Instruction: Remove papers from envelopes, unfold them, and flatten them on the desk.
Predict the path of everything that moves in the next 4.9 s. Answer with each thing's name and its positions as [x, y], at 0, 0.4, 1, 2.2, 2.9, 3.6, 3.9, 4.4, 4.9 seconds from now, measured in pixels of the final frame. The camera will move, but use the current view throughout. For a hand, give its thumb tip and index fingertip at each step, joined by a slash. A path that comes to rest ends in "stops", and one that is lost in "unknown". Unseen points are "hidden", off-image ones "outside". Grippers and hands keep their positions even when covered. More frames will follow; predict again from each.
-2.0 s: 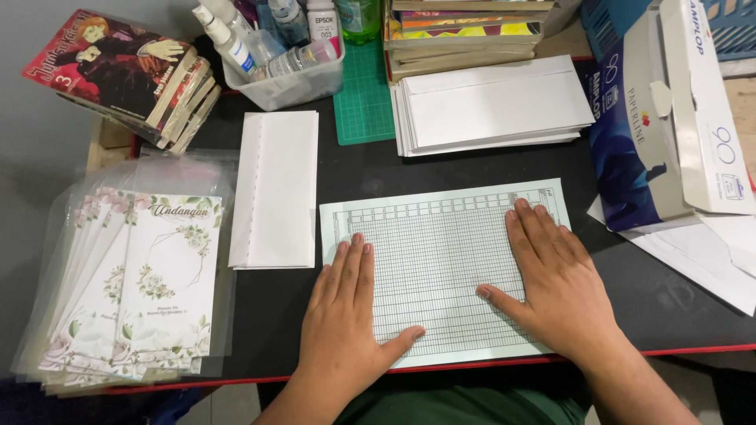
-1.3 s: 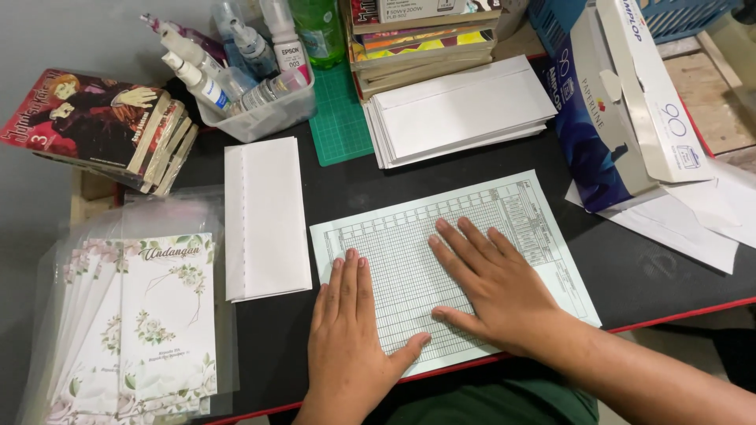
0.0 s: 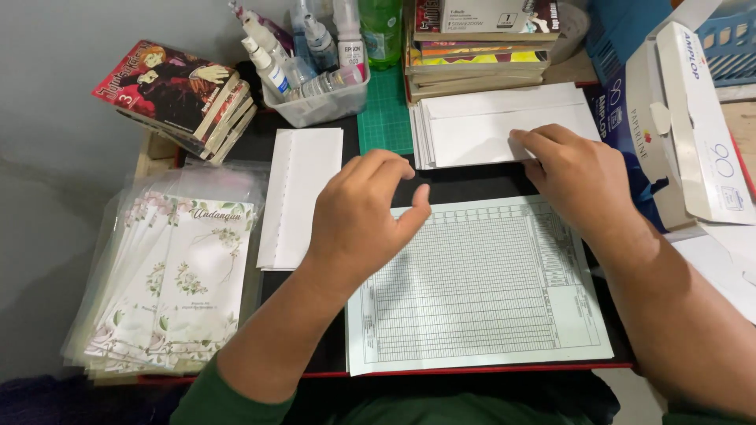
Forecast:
white envelope: [510, 125] [504, 165] [490, 152] [473, 166] [484, 159] [292, 177] [287, 192] [308, 193] [296, 188]
pale green printed form: hidden hidden hidden [423, 162] [464, 192] [534, 155] [528, 154] [521, 156] [497, 170]
left hand: [420, 189]/[409, 180] [422, 199]/[416, 161] [452, 220]/[426, 178] [428, 201]/[412, 202] [432, 216]/[439, 201] [284, 176]/[281, 159] [273, 195]/[257, 172] [344, 185]/[297, 148] [407, 196]/[397, 160]
right hand: [537, 160]/[517, 139] [546, 167]/[536, 161] [511, 206]/[523, 185] [510, 204]/[508, 168] [523, 181]/[512, 165] [563, 151]/[547, 122] [558, 153]/[540, 125] [553, 157]/[538, 132] [520, 185]/[520, 150]

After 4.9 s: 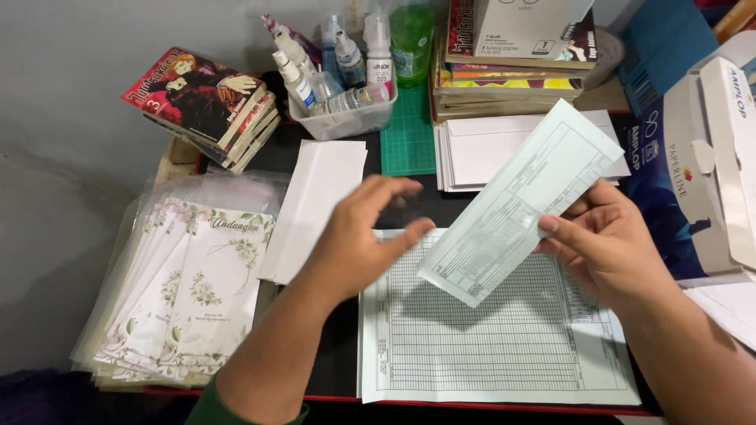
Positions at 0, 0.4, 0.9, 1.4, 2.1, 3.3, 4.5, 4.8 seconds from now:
pale green printed form: [522, 203] [540, 218] [526, 198] [455, 269] [473, 236] [492, 175] [494, 330] [488, 318]
left hand: [430, 228]/[421, 189] [467, 286]/[461, 250] [472, 273]/[468, 212] [394, 239]/[415, 243] [456, 268]/[472, 229] [394, 204]/[374, 156] [382, 305]/[363, 265] [379, 296]/[360, 263]
right hand: [547, 221]/[548, 184] [546, 221]/[549, 191] [550, 220]/[528, 190] [584, 259]/[534, 195] [511, 243]/[497, 233] [641, 158]/[643, 163] [614, 309]/[624, 334] [609, 300]/[621, 320]

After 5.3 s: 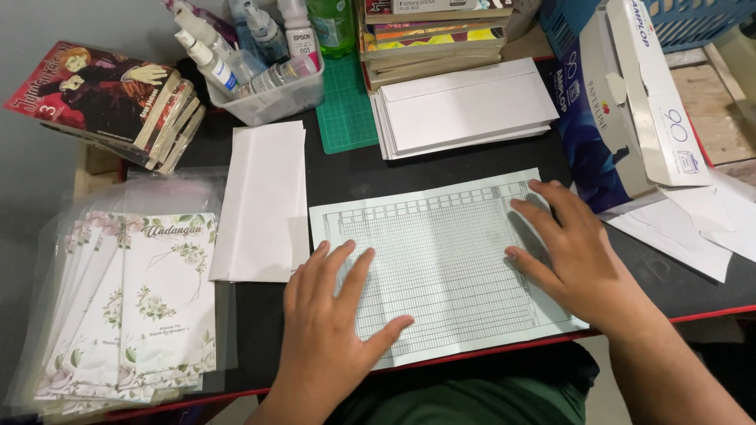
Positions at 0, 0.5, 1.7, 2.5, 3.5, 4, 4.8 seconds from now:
left hand: [410, 319]/[370, 255] [412, 314]/[374, 257] [440, 334]/[380, 260] [438, 336]/[381, 261] [428, 302]/[379, 216] [398, 340]/[383, 235] [392, 193]/[377, 183]
right hand: [511, 253]/[514, 206] [502, 255]/[497, 209] [494, 254]/[494, 199] [470, 288]/[483, 215] [467, 288]/[480, 216] [482, 288]/[477, 210] [474, 150]/[462, 140]

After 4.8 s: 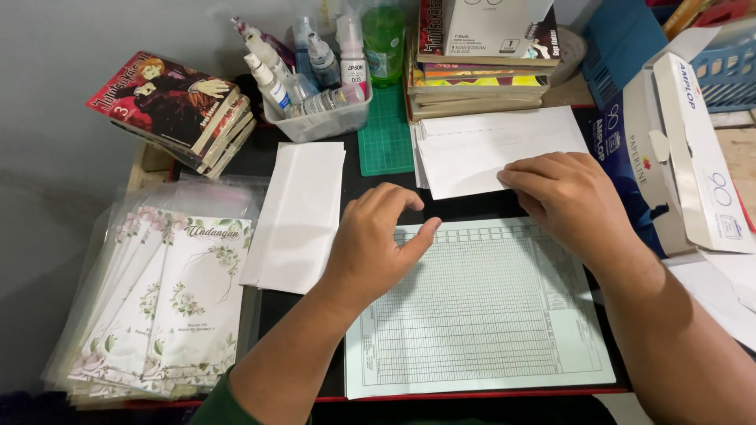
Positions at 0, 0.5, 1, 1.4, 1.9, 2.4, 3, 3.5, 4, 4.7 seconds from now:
white envelope: [506, 151] [502, 195] [481, 168] [479, 176] [518, 145] [466, 172] [478, 181] [331, 187] [302, 219] [309, 213]
pale green printed form: hidden hidden hidden hidden [388, 163] [461, 190] [508, 198] [521, 180] [521, 169] [514, 173]
left hand: [433, 223]/[419, 212] [459, 238]/[441, 194] [425, 217]/[436, 193] [435, 217]/[435, 215] [359, 176]/[371, 162] [448, 245]/[439, 232] [407, 199]/[408, 187] [296, 185]/[291, 161] [320, 193]/[281, 178] [344, 195]/[316, 154]
right hand: [514, 189]/[503, 178] [530, 204]/[521, 211] [528, 206]/[542, 192] [510, 219]/[507, 198] [551, 169]/[538, 154] [511, 214]/[494, 178] [515, 202]/[504, 195] [528, 187]/[511, 173] [533, 182]/[532, 177] [531, 183]/[533, 182]

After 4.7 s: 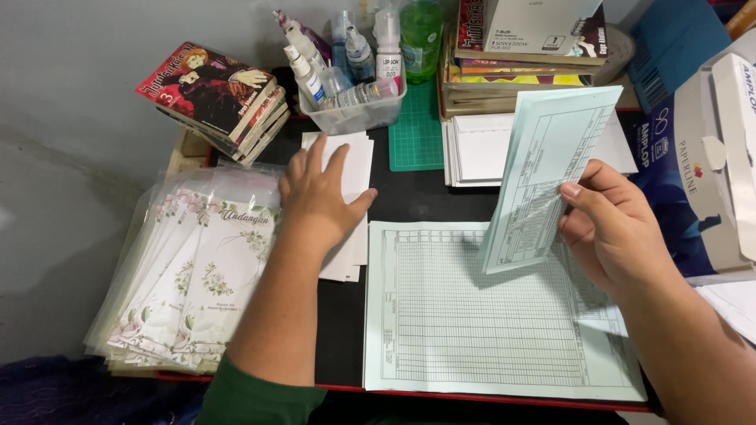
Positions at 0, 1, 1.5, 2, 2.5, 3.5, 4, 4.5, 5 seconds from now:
pale green printed form: [549, 177] [542, 180] [543, 182] [539, 180] [529, 194] [499, 187] [508, 171] [494, 195] [500, 160]
left hand: [372, 191]/[346, 149] [372, 171]/[358, 150] [368, 183]/[329, 161] [391, 185]/[369, 152] [481, 252]/[471, 200] [406, 262]/[452, 165] [430, 222]/[447, 178] [394, 222]/[394, 254] [375, 162]/[379, 162]
right hand: [567, 188]/[570, 188] [564, 187]/[563, 184] [564, 188]/[564, 184] [548, 193]/[540, 173] [532, 212]/[521, 190] [551, 224]/[558, 204] [578, 201]/[594, 196] [596, 182]/[588, 173] [678, 150]/[659, 181]

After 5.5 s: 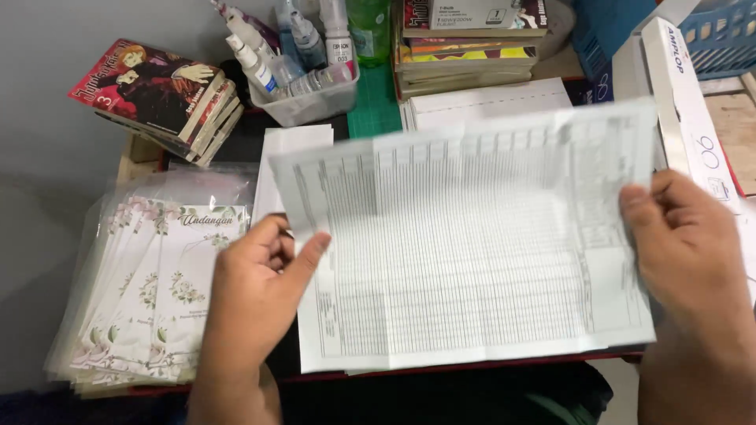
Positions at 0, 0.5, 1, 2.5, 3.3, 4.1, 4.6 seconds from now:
pale green printed form: [467, 242] [463, 276] stops
left hand: [324, 245]/[309, 258] [359, 277]/[339, 260] [414, 325]/[405, 264] [475, 342]/[484, 241] [437, 301]/[421, 217] [432, 289]/[413, 210] [464, 346]/[466, 250]
right hand: [630, 191]/[627, 219] [564, 243]/[573, 252] [528, 281]/[525, 223] [484, 303]/[472, 219] [484, 303]/[473, 221] [490, 295]/[482, 217] [479, 302]/[474, 228]

